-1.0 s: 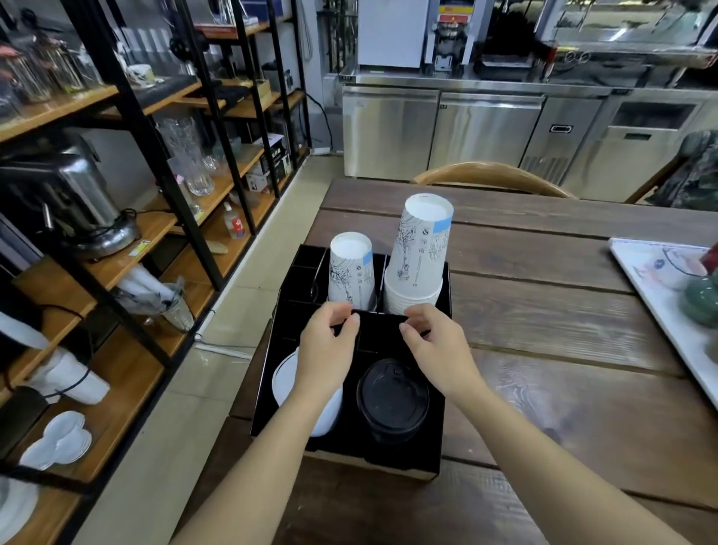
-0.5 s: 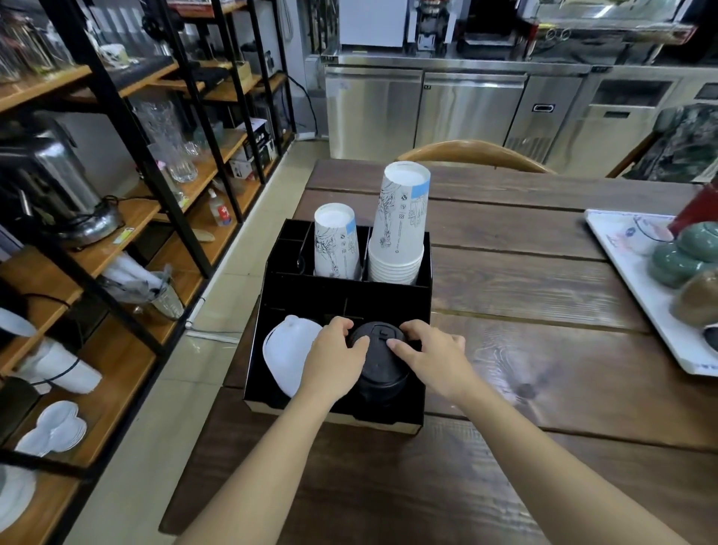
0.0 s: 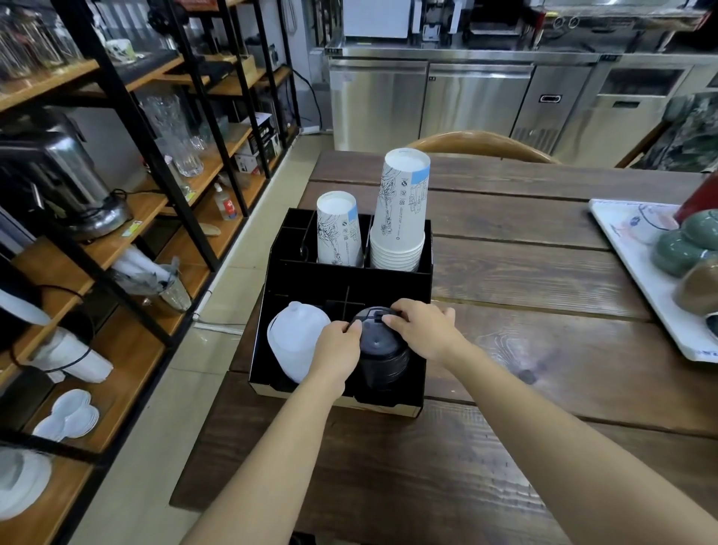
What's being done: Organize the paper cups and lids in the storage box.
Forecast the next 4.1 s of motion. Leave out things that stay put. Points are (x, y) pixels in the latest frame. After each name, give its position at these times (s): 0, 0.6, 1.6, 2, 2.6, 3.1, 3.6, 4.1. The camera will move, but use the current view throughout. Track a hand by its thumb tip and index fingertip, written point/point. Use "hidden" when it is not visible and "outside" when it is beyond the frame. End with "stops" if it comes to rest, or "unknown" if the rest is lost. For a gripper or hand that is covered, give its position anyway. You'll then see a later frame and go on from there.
left hand: (358, 318)/(365, 337) (375, 333)/(368, 317) (361, 313)/(357, 307) (366, 325)/(364, 307) (334, 303)/(331, 286) (285, 327)/(270, 314) (282, 329)/(278, 309) (284, 328)/(285, 314)
right hand: (388, 307)/(391, 314) (404, 336)/(402, 334) (395, 305)/(398, 315) (397, 309)/(413, 335) (386, 280)/(385, 286) (311, 317)/(329, 308) (310, 323)/(329, 317) (313, 325)/(329, 316)

